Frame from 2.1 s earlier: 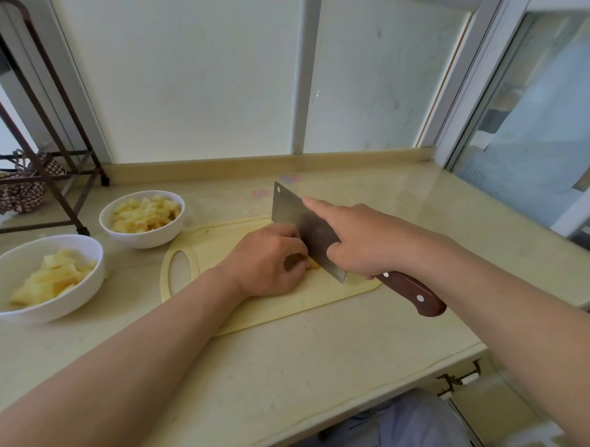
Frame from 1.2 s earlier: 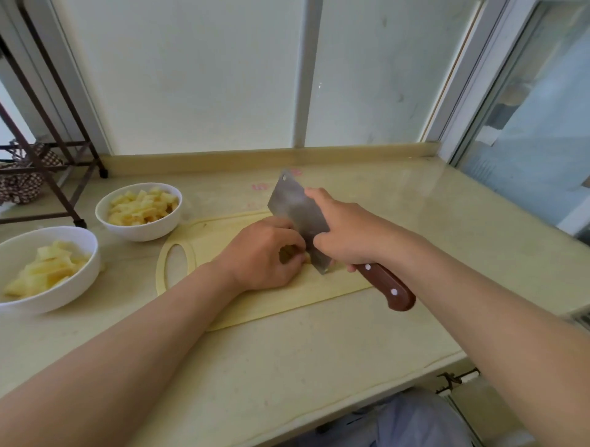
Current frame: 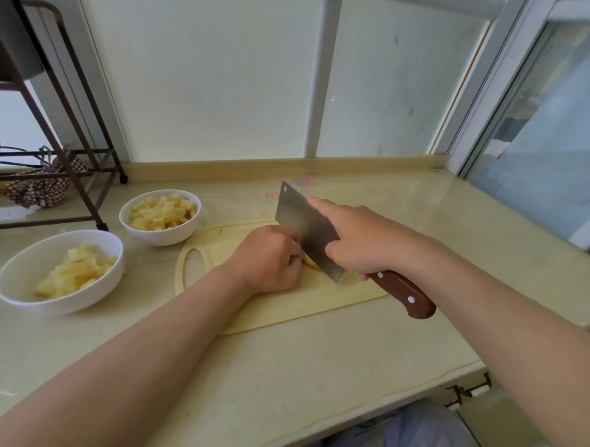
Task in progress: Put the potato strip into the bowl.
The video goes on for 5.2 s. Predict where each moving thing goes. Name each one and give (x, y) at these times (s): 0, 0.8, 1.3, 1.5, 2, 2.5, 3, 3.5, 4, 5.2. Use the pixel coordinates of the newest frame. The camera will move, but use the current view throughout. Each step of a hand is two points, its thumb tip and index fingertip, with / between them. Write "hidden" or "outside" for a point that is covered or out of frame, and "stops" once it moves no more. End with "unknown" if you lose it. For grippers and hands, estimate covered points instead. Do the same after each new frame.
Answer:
cleaver with brown wooden handle: (319, 238) (311, 234) (372, 218) (375, 233) (352, 235) (355, 231) (370, 233) (361, 238) (347, 235) (343, 233)
bunch of potato strips: (310, 263) (308, 263) (317, 251) (317, 250) (313, 251) (313, 253) (320, 255) (314, 252) (309, 253) (308, 252)
left hand: (293, 257)/(301, 268) (294, 259)/(300, 270) (294, 255)/(300, 253) (299, 258)/(305, 233) (304, 260)/(310, 228) (302, 259)/(315, 229) (316, 258)/(322, 237) (311, 265)/(298, 241) (300, 263)/(297, 243) (306, 259)/(298, 239)
right hand: (338, 242)/(304, 190) (330, 243)/(301, 191) (392, 225)/(367, 175) (392, 236)/(371, 189) (370, 242)/(341, 193) (375, 239)/(345, 189) (386, 239)/(365, 188) (377, 244)/(355, 192) (368, 246)/(339, 192) (363, 245)/(334, 192)

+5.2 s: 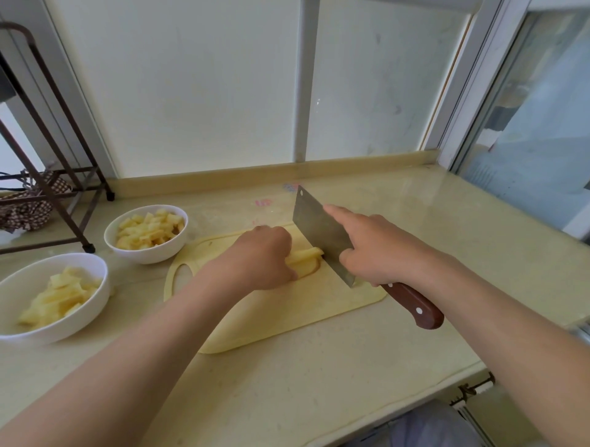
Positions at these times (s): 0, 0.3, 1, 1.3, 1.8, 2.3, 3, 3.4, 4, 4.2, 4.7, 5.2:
cleaver with brown wooden handle: (333, 240) (336, 230) (322, 252) (308, 244) (315, 241) (316, 240) (318, 247) (316, 246) (300, 255) (296, 245) (308, 233) (298, 246)
bunch of potato strips: (300, 260) (309, 260) (301, 268) (300, 267) (290, 268) (288, 268) (288, 269) (288, 269) (283, 270) (282, 270) (287, 267) (280, 269)
left hand: (298, 267)/(290, 247) (299, 266)/(305, 264) (298, 262)/(308, 264) (296, 263)/(308, 264) (298, 276)/(295, 259) (296, 276)/(294, 259) (296, 274)/(295, 255) (297, 274)/(296, 254) (296, 274)/(295, 257) (297, 276)/(294, 260) (279, 268)/(280, 264) (278, 266)/(279, 266)
right hand: (353, 251)/(322, 198) (355, 237)/(327, 182) (343, 265)/(310, 210) (323, 254)/(300, 204) (333, 250)/(311, 195) (333, 249)/(306, 192) (333, 256)/(310, 198) (333, 255)/(309, 197) (313, 270)/(295, 213) (311, 257)/(293, 203) (328, 239)/(302, 179) (318, 254)/(291, 204)

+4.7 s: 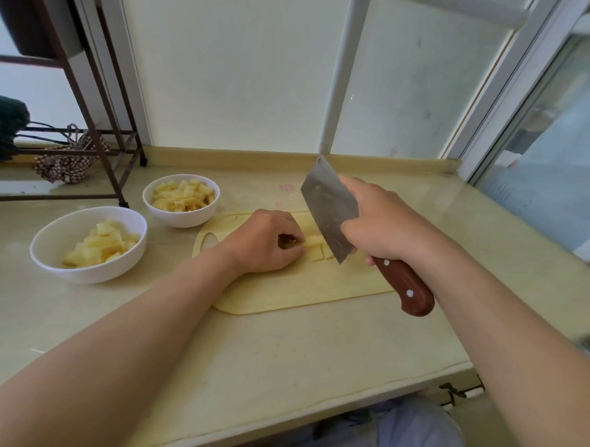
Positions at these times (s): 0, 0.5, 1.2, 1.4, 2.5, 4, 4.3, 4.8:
cleaver with brown wooden handle: (336, 218) (325, 228) (308, 227) (321, 226) (304, 235) (330, 210) (347, 209) (369, 218)
bunch of potato strips: (313, 246) (308, 246) (298, 243) (298, 243) (308, 251) stops
left hand: (301, 248)/(302, 245) (301, 246)/(301, 246) (298, 245)/(300, 247) (285, 230)/(294, 230) (280, 239)/(284, 240) (290, 179)/(324, 208) (297, 190)/(320, 216) (297, 199)/(308, 203)
right hand: (355, 225)/(336, 166) (344, 238)/(322, 188) (321, 239)/(311, 186) (337, 235)/(319, 185) (322, 252)/(303, 190) (337, 226)/(343, 187) (353, 226)/(361, 187) (378, 236)/(385, 194)

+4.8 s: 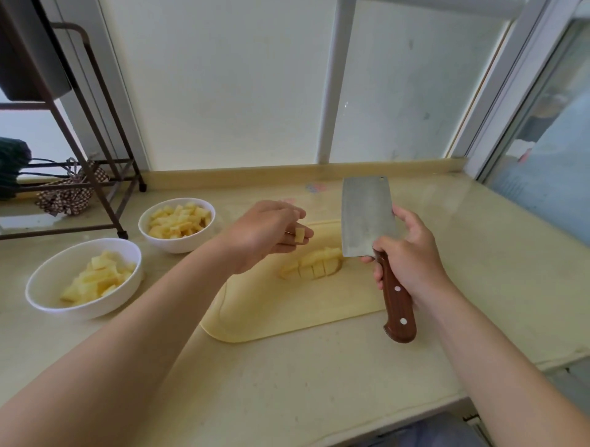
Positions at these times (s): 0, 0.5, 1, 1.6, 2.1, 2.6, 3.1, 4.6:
cleaver with brown wooden handle: (370, 229) (377, 261) (371, 282) (349, 291) (353, 294) (335, 283) (286, 274) (178, 268)
bunch of potato strips: (314, 265) (314, 265) (328, 258) (331, 250) hidden hidden hidden (110, 280)
left hand: (293, 216)/(304, 218) (314, 249)/(315, 235) (333, 249)/(329, 235) (346, 246)/(332, 234) (351, 246)/(346, 243) (332, 233)/(327, 243) (284, 218)/(281, 230) (89, 252)/(108, 246)
right hand: (379, 248)/(384, 203) (398, 277)/(391, 237) (383, 281)/(393, 282) (365, 286)/(361, 285) (371, 283)/(357, 264) (353, 273)/(337, 265) (304, 264)/(294, 266) (201, 266)/(205, 255)

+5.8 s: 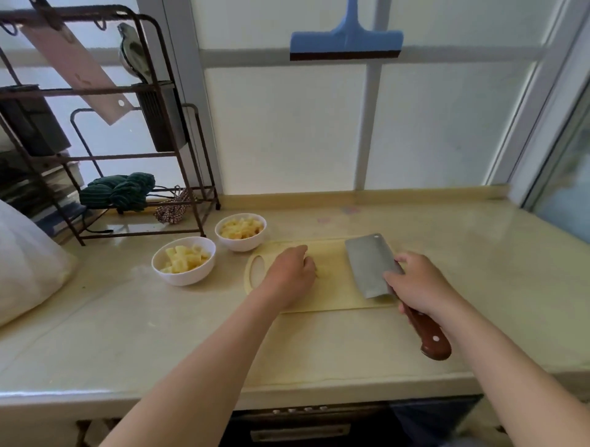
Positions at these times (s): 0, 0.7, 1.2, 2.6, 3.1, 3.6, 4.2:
cleaver with brown wooden handle: (376, 272) (349, 274) (359, 269) (252, 248) (310, 243) (358, 264) (353, 265)
left hand: (308, 257)/(307, 249) (334, 269)/(332, 280) (349, 267)/(341, 272) (191, 238)/(190, 255) (245, 210)/(254, 208) (321, 245)/(323, 237) (312, 254)/(315, 250)
right hand: (394, 276)/(386, 260) (352, 279)/(353, 279) (362, 275)/(355, 259) (270, 251)/(259, 233) (326, 247)/(319, 228) (375, 265)/(368, 247) (367, 261)/(363, 252)

